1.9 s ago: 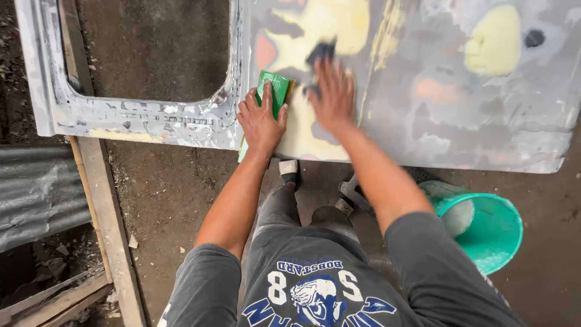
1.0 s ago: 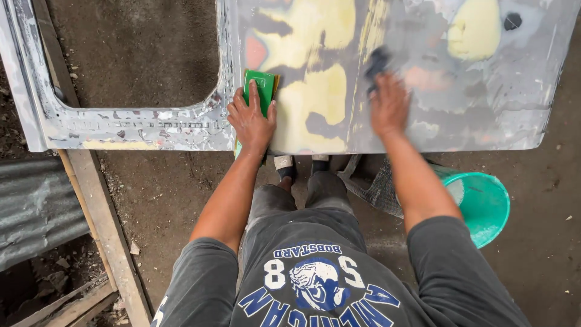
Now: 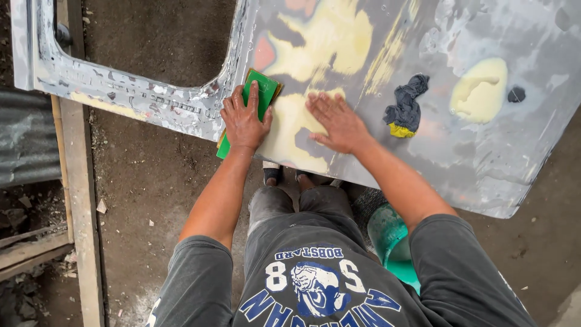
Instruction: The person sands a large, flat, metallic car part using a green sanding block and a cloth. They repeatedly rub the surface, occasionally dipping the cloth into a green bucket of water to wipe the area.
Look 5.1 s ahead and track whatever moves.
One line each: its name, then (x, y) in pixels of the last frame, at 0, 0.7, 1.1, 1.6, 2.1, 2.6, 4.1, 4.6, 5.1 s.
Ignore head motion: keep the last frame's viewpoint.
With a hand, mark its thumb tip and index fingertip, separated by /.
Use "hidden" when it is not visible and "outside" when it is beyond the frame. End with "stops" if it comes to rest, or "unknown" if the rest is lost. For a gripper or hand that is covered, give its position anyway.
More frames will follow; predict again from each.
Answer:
green sanding block: (247, 116) (247, 111) (249, 115) (242, 119) (247, 113) (243, 96) (184, 129) stops
left hand: (269, 111)/(254, 82) (268, 108)/(253, 77) (271, 112)/(259, 81) (266, 121)/(259, 88) (270, 115)/(264, 81) (265, 97)/(253, 62) (203, 119)/(181, 90) stops
right hand: (310, 136)/(308, 102) (344, 10)/outside (327, 58)/(359, 28) (312, 116)/(344, 93) (285, 151)/(311, 128) (287, 110)/(311, 77) (226, 76)/(247, 34) (209, 122)/(227, 83) (204, 167)/(214, 129)

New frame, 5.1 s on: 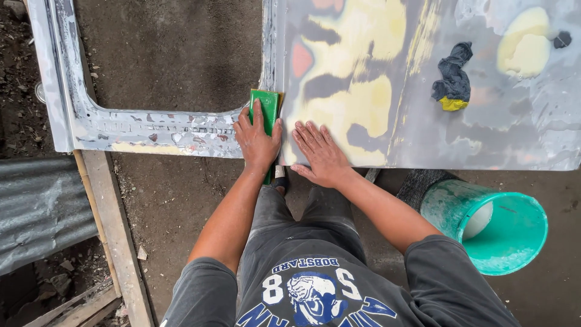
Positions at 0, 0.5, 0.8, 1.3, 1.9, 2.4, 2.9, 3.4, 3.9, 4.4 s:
green sanding block: (263, 136) (261, 135) (261, 135) (262, 135) (263, 137) (262, 139) (262, 140) (263, 140) (259, 139) (278, 133)
left hand: (279, 123)/(255, 101) (277, 123)/(252, 100) (277, 122)/(252, 100) (277, 123)/(253, 100) (279, 125)/(256, 101) (278, 126)/(255, 102) (278, 125)/(254, 103) (279, 126)/(256, 104) (276, 125)/(253, 103) (296, 120)/(274, 95)
right hand: (293, 167)/(296, 130) (299, 93)/(307, 53) (307, 21)/outside (304, 60)/(325, 18) (302, 99)/(324, 60) (299, 121)/(320, 82) (297, 150)/(317, 111) (299, 157)/(316, 122) (307, 85)/(320, 46) (311, 171)/(304, 145)

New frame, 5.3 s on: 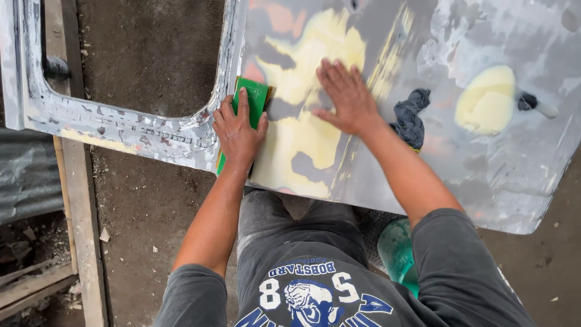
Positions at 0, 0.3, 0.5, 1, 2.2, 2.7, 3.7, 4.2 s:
green sanding block: (242, 126) (241, 125) (241, 126) (244, 129) (241, 145) stops
left hand: (263, 116)/(242, 89) (261, 116)/(240, 87) (262, 117)/(240, 88) (264, 118)/(243, 90) (261, 135)/(238, 104) stops
right hand: (313, 111)/(319, 68) (342, 25)/outside (348, 19)/outside (333, 75)/(359, 35) (296, 171)/(322, 142) (281, 202)/(307, 173) (263, 218)/(283, 187) (279, 195)/(312, 173)

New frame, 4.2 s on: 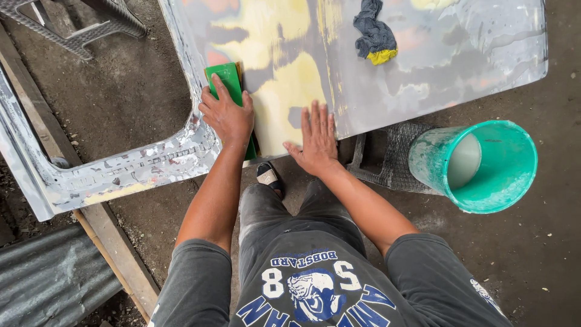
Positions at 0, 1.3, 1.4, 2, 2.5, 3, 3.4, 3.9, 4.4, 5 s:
green sanding block: (231, 113) (225, 131) (224, 133) (231, 143) (239, 145) (261, 129) (293, 59) (296, 67) (301, 86) (298, 71)
dark gray and yellow cloth: (375, 32) (375, 32) (375, 32) (375, 32) (375, 32) (375, 32) (394, 9) (356, 36) (354, 36) (351, 34)
left hand: (245, 95)/(212, 76) (240, 118)/(206, 100) (239, 121)/(205, 103) (243, 126)/(208, 112) (253, 128)/(218, 112) (276, 116)/(247, 94) (312, 46)/(287, 18) (312, 53)/(286, 30) (318, 73)/(294, 47) (315, 56)/(290, 30)
right hand: (287, 144)/(307, 109) (213, 19)/outside (214, 20)/outside (248, 101)/(230, 62) (288, 112)/(277, 77) (303, 144)/(294, 110) (384, 36)/outside (353, 63)/(357, 31) (350, 64)/(354, 32) (350, 63)/(353, 32)

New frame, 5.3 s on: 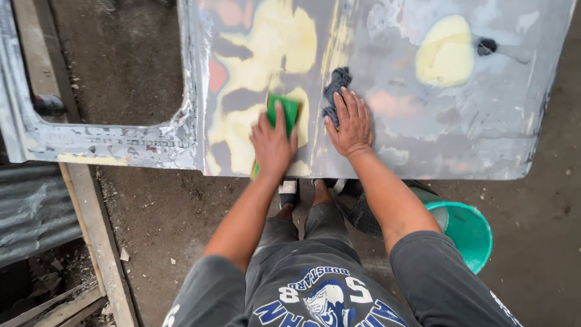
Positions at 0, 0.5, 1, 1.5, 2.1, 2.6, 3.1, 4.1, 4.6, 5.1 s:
green sanding block: (275, 138) (279, 111) (279, 99) (278, 109) (278, 137) (277, 145) (278, 147) (283, 153) (280, 156) (271, 140)
left hand: (295, 131)/(276, 103) (297, 105)/(279, 75) (297, 91)/(277, 62) (297, 104)/(278, 74) (296, 131)/(278, 102) (296, 141)/(280, 113) (295, 142)/(280, 114) (302, 150)/(289, 121) (302, 154)/(296, 123) (300, 144)/(305, 113)

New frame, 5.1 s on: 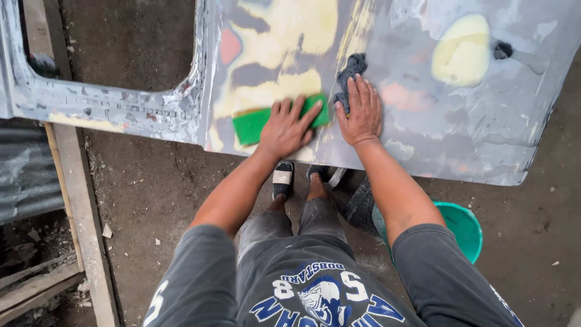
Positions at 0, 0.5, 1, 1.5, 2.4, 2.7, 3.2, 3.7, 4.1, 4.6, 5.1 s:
green sanding block: (280, 120) (274, 123) (275, 126) (270, 132) (272, 119) (258, 161) (260, 156) (267, 156) (265, 160) (271, 145) (275, 139)
left hand: (308, 127)/(318, 96) (306, 126)/(311, 99) (309, 129)/(313, 102) (303, 133)/(305, 106) (301, 123)/(299, 94) (286, 161)/(286, 135) (291, 158)/(290, 131) (296, 158)/(299, 131) (296, 162)/(296, 133) (303, 147)/(303, 119) (306, 140)/(308, 112)

